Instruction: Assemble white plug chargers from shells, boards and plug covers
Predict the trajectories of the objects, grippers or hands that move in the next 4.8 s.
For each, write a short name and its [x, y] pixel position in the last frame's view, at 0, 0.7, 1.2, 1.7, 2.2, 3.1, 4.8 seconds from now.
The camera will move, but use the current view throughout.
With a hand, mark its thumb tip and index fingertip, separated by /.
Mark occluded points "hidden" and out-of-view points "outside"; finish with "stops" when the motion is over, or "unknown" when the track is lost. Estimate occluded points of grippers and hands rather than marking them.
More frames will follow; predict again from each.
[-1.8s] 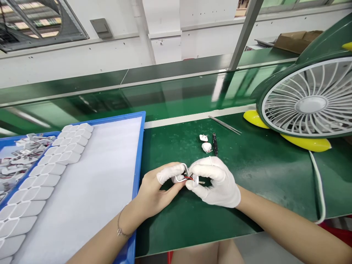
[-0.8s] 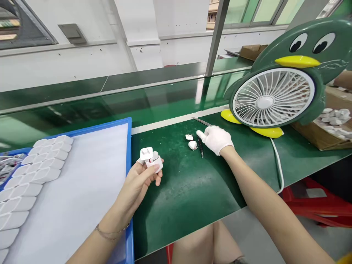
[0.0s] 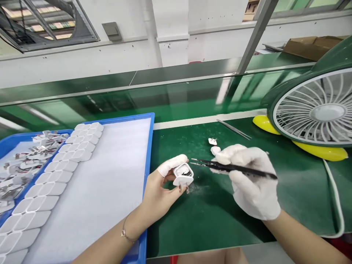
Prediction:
white charger with wired plug cover: [183, 174] [182, 182] [182, 182] [185, 182] stops
black tweezers: [234, 169] [226, 206] [225, 203] [224, 201] [225, 204] [230, 201] [230, 207]
left hand: [188, 183]/[186, 160] [188, 188]/[179, 166] [187, 188]/[178, 168] [188, 189]/[181, 170] [186, 187]/[182, 167] [189, 190]/[186, 171] [186, 190]/[188, 168]
right hand: [229, 173]/[237, 167] [214, 198]/[212, 203] [219, 196]/[209, 196] [217, 196]/[209, 199] [217, 202]/[216, 214] [221, 198]/[223, 201] [225, 203]/[222, 198]

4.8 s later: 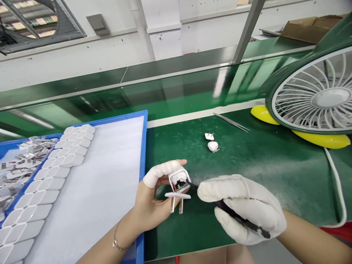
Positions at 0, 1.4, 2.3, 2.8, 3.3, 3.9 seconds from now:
white charger with wired plug cover: [179, 182] [184, 185] [184, 186] [180, 182] [171, 178] [156, 171]
black tweezers: [227, 209] [227, 210] [227, 210] [228, 210] [242, 182] [219, 155]
left hand: [181, 192]/[180, 170] [185, 197]/[186, 172] [185, 197]/[186, 173] [178, 194]/[179, 171] [175, 185]/[169, 169] [161, 170]/[159, 162]
right hand: [222, 204]/[216, 204] [226, 205]/[222, 218] [224, 207]/[220, 220] [222, 206]/[217, 213] [233, 177]/[245, 175] [215, 147]/[217, 147]

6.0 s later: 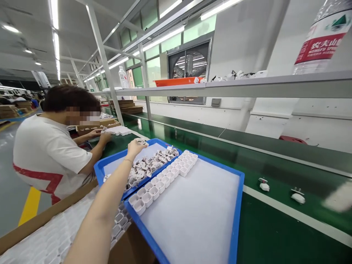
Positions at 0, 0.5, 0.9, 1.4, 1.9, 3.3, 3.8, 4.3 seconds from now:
circuit board with wired plug cover: [298, 197] [298, 197] [298, 197] [263, 180] outside outside outside outside

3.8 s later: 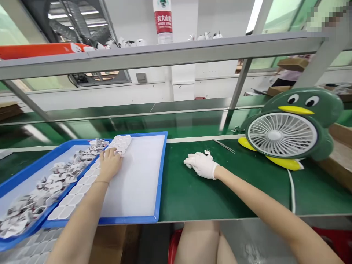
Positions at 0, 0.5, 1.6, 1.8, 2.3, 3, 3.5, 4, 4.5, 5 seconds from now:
white charger shell: hidden [181, 164] [186, 163] [188, 166] [189, 166] [185, 165] [193, 166] [191, 165] [191, 164] [192, 167]
circuit board with wired plug cover: [189, 164] [207, 149] [199, 156] [197, 157] [197, 159] [196, 160] [195, 155] [191, 155] stops
left hand: [131, 152]/[130, 153] [184, 169]/[183, 153] [189, 167]/[188, 160] [190, 170]/[191, 158] [190, 172]/[193, 157] [190, 167]/[191, 160] [196, 165]/[192, 166] [192, 158]/[194, 164] [192, 158]/[194, 164] [192, 160]/[191, 166]
right hand: [198, 167]/[192, 168] [211, 149]/[207, 143] [200, 163]/[196, 154] [199, 164]/[194, 161] [198, 168]/[191, 157] [200, 167]/[203, 156] [193, 172]/[195, 162] [197, 162]/[193, 160] [196, 162]/[192, 159] [200, 156]/[197, 162]

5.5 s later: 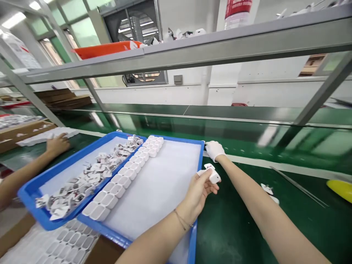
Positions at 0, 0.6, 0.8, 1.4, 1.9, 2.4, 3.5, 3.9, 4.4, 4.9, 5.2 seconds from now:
black tweezers: [268, 217] [268, 217] [268, 217] [272, 180] [287, 199] [283, 226] [285, 229] [284, 223] [280, 222] [284, 240] [280, 251]
white charger shell: [214, 177] [212, 168] [215, 168] [223, 179] [231, 187] [233, 186] [236, 187] [236, 188] [230, 184] [233, 187] [236, 190]
circuit board with wired plug cover: [210, 168] [207, 160] [209, 160] [214, 169] [221, 175] [221, 175] [225, 178] [225, 178] [222, 170] [226, 172] [229, 175]
circuit board with wired plug cover: [207, 146] [222, 169] stops
left hand: [212, 168]/[216, 174] [215, 163]/[212, 164] [217, 164]/[214, 164] [222, 170]/[220, 172] [227, 178]/[231, 182] [230, 179]/[232, 181] [239, 187]/[241, 187] [239, 187]/[240, 189] [225, 174]/[232, 181] [227, 178]/[234, 186] [231, 182]/[236, 188]
right hand: [203, 146]/[205, 143] [235, 165]/[237, 163] [245, 190]/[258, 196] [266, 182]/[260, 173] [261, 192]/[261, 186] [250, 204]/[251, 197] [248, 198]/[250, 205] [250, 197]/[252, 203] [255, 202]/[259, 196] [259, 213]/[259, 215] [258, 219]/[252, 222]

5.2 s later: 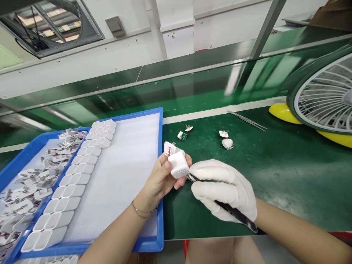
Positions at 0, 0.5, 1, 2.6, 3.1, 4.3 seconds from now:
black tweezers: [223, 203] [221, 203] [223, 200] hidden [194, 168] hidden
white charger shell: [179, 165] [179, 165] [175, 162] [13, 174] hidden hidden
circuit board with wired plug cover: [227, 142] [227, 142] [227, 142] [227, 142] [227, 142] [234, 119]
left hand: [168, 161]/[183, 160] [173, 163]/[182, 161] [167, 157]/[177, 157] [29, 168]/[25, 168] [17, 161]/[12, 157] [213, 176]/[220, 149]

